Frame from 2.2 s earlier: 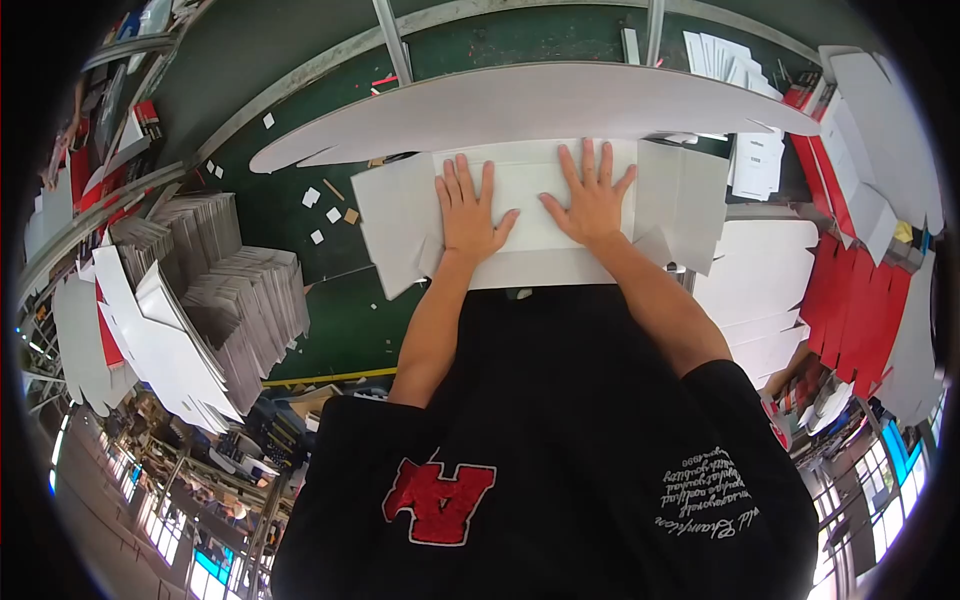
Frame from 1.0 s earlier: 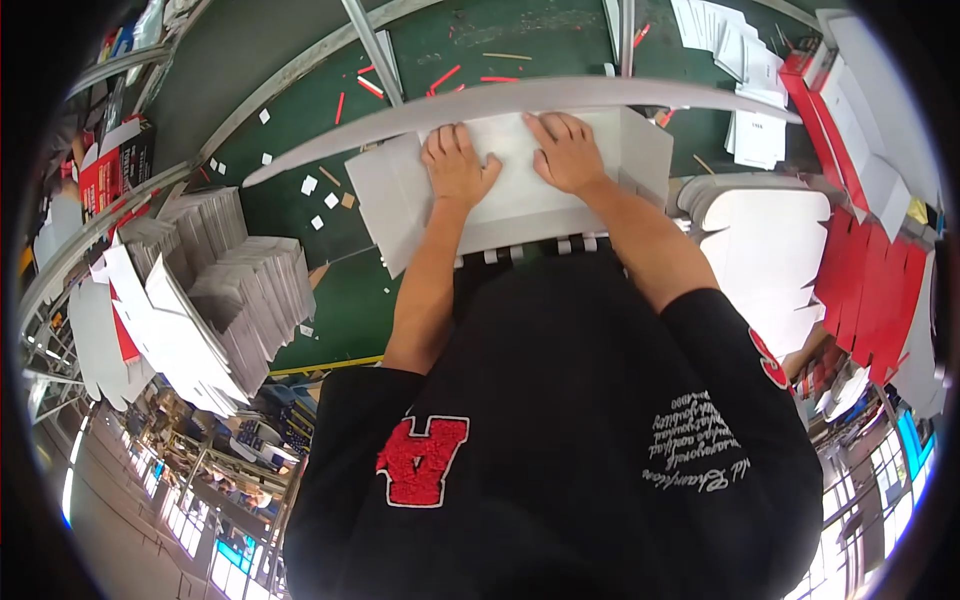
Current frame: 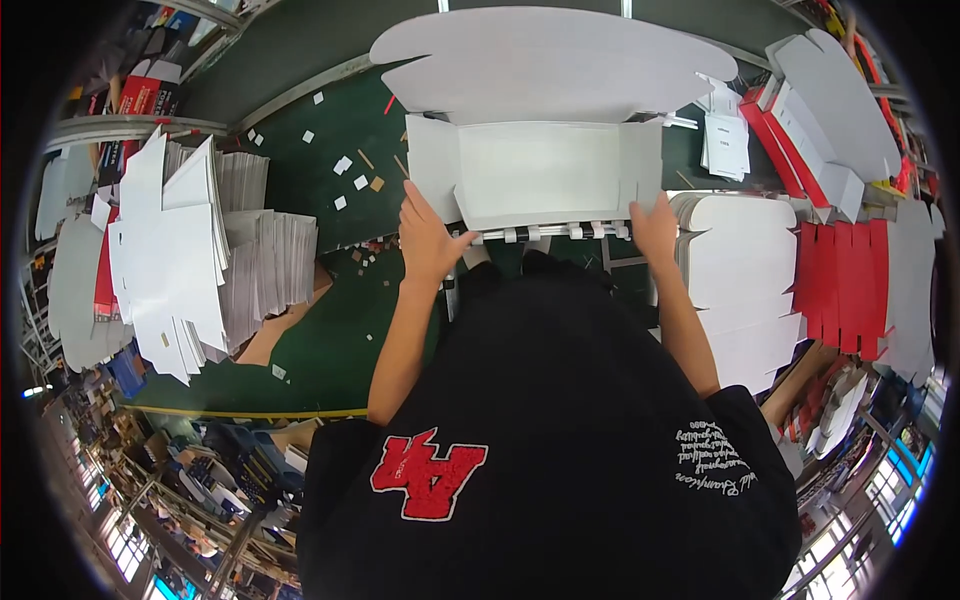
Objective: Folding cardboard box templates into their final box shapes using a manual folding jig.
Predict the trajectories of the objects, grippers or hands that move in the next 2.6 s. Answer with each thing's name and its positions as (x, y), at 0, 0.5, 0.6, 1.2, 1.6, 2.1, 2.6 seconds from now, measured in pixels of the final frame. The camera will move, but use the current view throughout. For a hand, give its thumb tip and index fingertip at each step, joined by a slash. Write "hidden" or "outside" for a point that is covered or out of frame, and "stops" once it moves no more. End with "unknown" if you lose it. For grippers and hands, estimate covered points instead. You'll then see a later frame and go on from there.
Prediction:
white and red cardboard box template with rounded lid: (537, 153) (539, 149) (535, 150) (553, 140) (555, 158) (552, 160) (546, 158)
left hand: (473, 226)/(409, 179) (433, 177)/(417, 171) (431, 167)/(420, 164) (361, 166)/(357, 163) (438, 201)/(393, 204) (412, 226)/(405, 244) (370, 163)/(333, 187)
right hand: (638, 201)/(657, 185) (645, 189)/(650, 188) (647, 175)/(652, 184) (726, 182)/(715, 184) (677, 203)/(698, 209) (668, 238)/(662, 249) (698, 176)/(727, 191)

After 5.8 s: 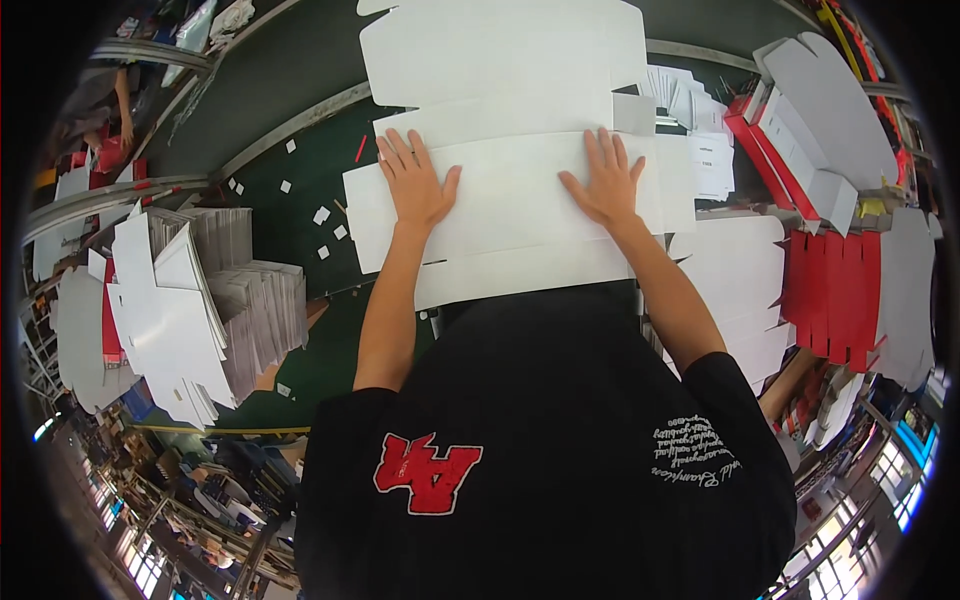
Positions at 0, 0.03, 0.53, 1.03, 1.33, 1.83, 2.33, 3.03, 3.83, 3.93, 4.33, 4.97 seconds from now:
white and red cardboard box template with rounded lid: (513, 168) (513, 170) (515, 177) (518, 189) (518, 194) (523, 175) (528, 175) (514, 169) (513, 190) (511, 187) (503, 169) (511, 168)
left hand: (461, 166)/(420, 130) (463, 171)/(424, 135) (487, 192)/(456, 166) (506, 214)/(468, 180) (507, 213)/(471, 178) (379, 202)/(334, 202) (372, 205)/(337, 203) (494, 188)/(458, 152) (508, 199)/(459, 162) (505, 197)/(457, 160) (490, 204)/(457, 159) (455, 245)/(393, 194)
right hand: (570, 169)/(594, 128) (570, 171)/(594, 131) (549, 179)/(557, 150) (537, 200)/(546, 164) (529, 210)/(541, 168) (654, 157)/(697, 142) (675, 150)/(687, 151) unknown

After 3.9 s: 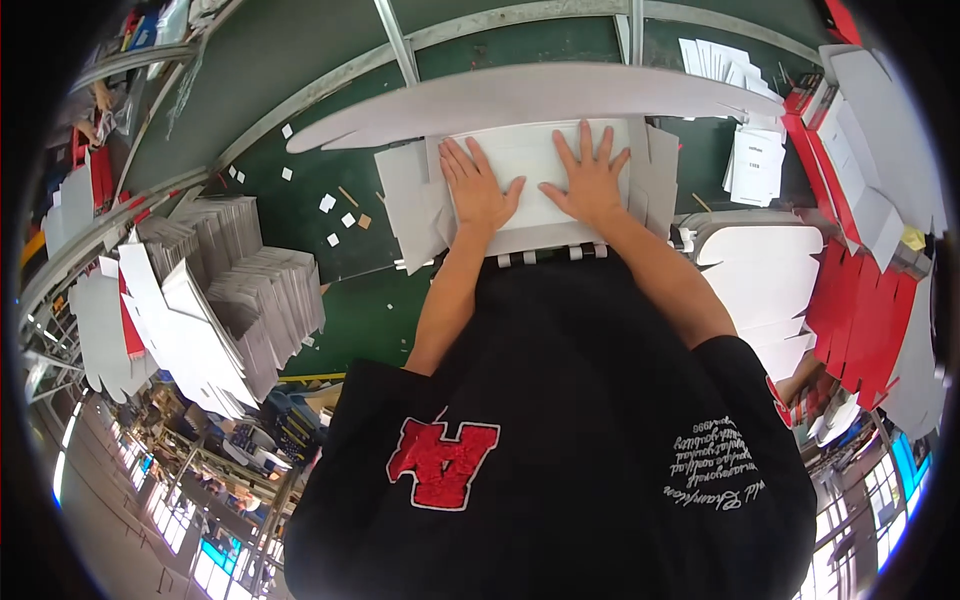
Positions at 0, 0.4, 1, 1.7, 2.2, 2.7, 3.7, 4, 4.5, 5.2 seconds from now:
white and red cardboard box template with rounded lid: (534, 165) (526, 143) (534, 152) (543, 156) (536, 165) (533, 152) (511, 168) (527, 167) (528, 181) (534, 145)
left hand: (527, 175)/(473, 136) (510, 180)/(474, 132) (471, 231)/(400, 186) (457, 193)/(422, 157) (459, 161)/(413, 123) (420, 169)/(418, 165) (474, 226)/(454, 195) (467, 221)/(459, 190) (466, 172)/(444, 166) (446, 167)/(434, 162)
right hand: (552, 182)/(564, 131) (529, 182)/(524, 130) (574, 178)/(583, 142) (652, 152)/(666, 127) (602, 233)/(606, 182) (526, 241)/(512, 196) (451, 94)/(447, 46) (480, 83)/(485, 36) (463, 144)/(471, 124) (731, 174)/(736, 165)

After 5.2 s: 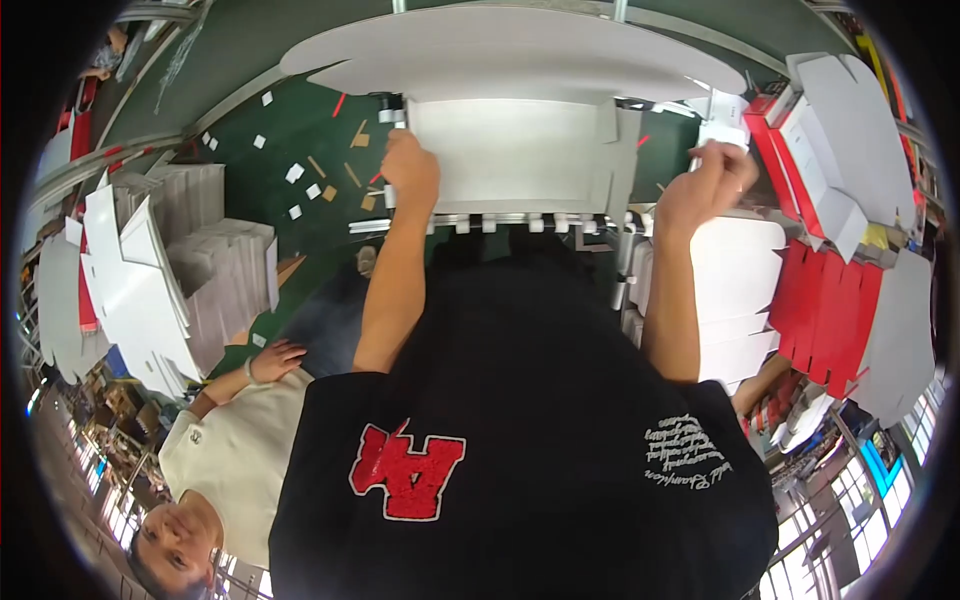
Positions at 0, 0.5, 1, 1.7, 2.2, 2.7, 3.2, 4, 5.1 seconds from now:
white and red cardboard box template with rounded lid: (513, 132) (517, 125) (551, 138) (520, 136) (510, 133) (508, 128) (516, 132) stops
left hand: (425, 144)/(414, 137) (548, 168)/(539, 124) (637, 61)/(649, 50) (638, 182)/(639, 166) (584, 231)/(592, 192) (621, 126)/(612, 114) (620, 141)/(613, 124) (613, 162)/(615, 136) (435, 143)/(422, 145)
right hand: (706, 146)/(711, 142) (626, 150)/(622, 141) (632, 160)/(625, 144) (633, 158)/(635, 135) (654, 105)/(651, 89) (653, 100)/(658, 97) (662, 126)/(662, 117) (627, 144)/(618, 134) (602, 145)/(629, 146)

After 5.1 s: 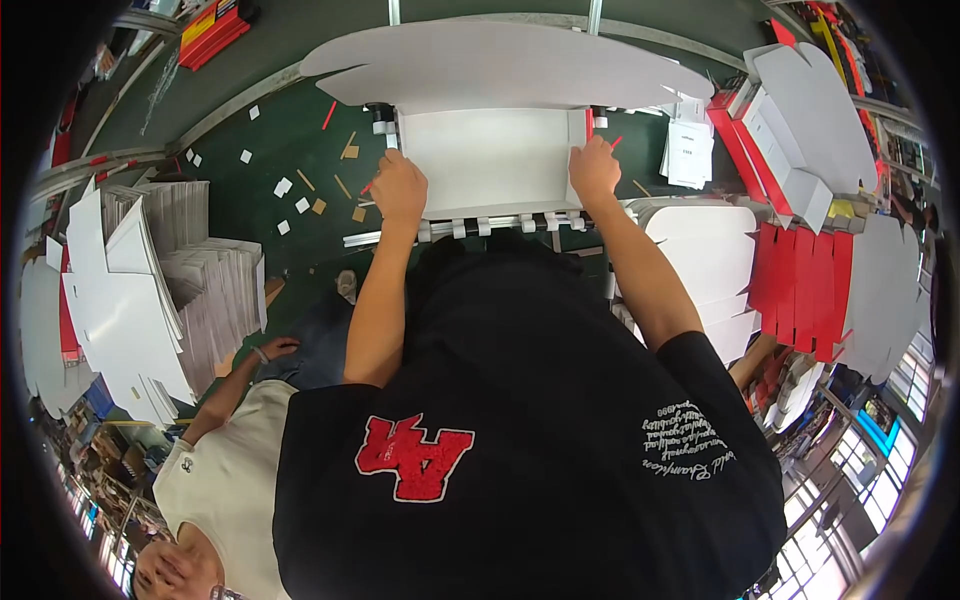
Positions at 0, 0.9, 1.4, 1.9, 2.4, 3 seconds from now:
white and red cardboard box template with rounded lid: (492, 141) (496, 133) (513, 107) (488, 120) (506, 125) (493, 131)
cross-shaped white and brown cardboard insert: (120, 307) (120, 307) (120, 307) (120, 307) (120, 307) (122, 335)
left hand: (410, 161)/(398, 164) (436, 156)/(427, 148) (434, 157)/(433, 152) (419, 195)/(403, 180) (424, 182)/(416, 173) (188, 300)/(146, 337)
right hand: (569, 147)/(594, 145) (603, 146)/(615, 131) (595, 134)/(610, 120) (577, 145)/(594, 138) (591, 160)/(596, 147) (573, 164)/(593, 134)

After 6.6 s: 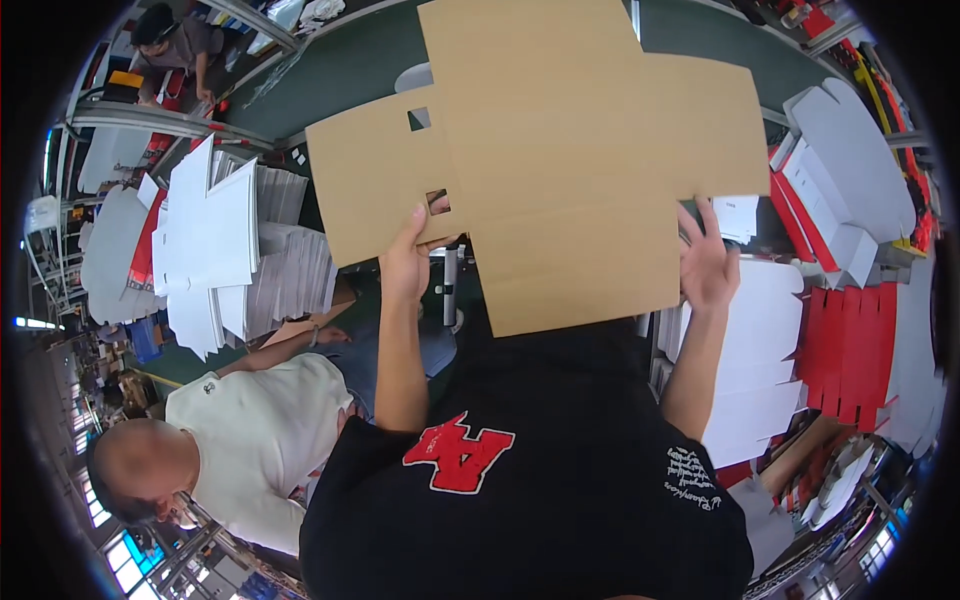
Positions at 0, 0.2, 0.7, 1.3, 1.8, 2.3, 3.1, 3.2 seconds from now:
cross-shaped white and brown cardboard insert: (547, 165) (584, 184) (688, 185) (729, 38) (596, 204) (565, 205) (561, 228) (558, 224)
left hand: (417, 207)/(426, 186) (436, 213)/(435, 180) (448, 118)/(492, 107) (378, 122)/(400, 85) (332, 198)/(393, 176) (476, 134)/(400, 60) (516, 87)/(483, 99) (512, 76)/(480, 93)
right hand: (743, 259)/(688, 205) (746, 213)/(733, 188) (848, 174)/(848, 145) (826, 202)/(804, 164) (721, 249)/(718, 240) (694, 253)/(676, 232) (635, 274)/(621, 275) (633, 274)/(619, 277)

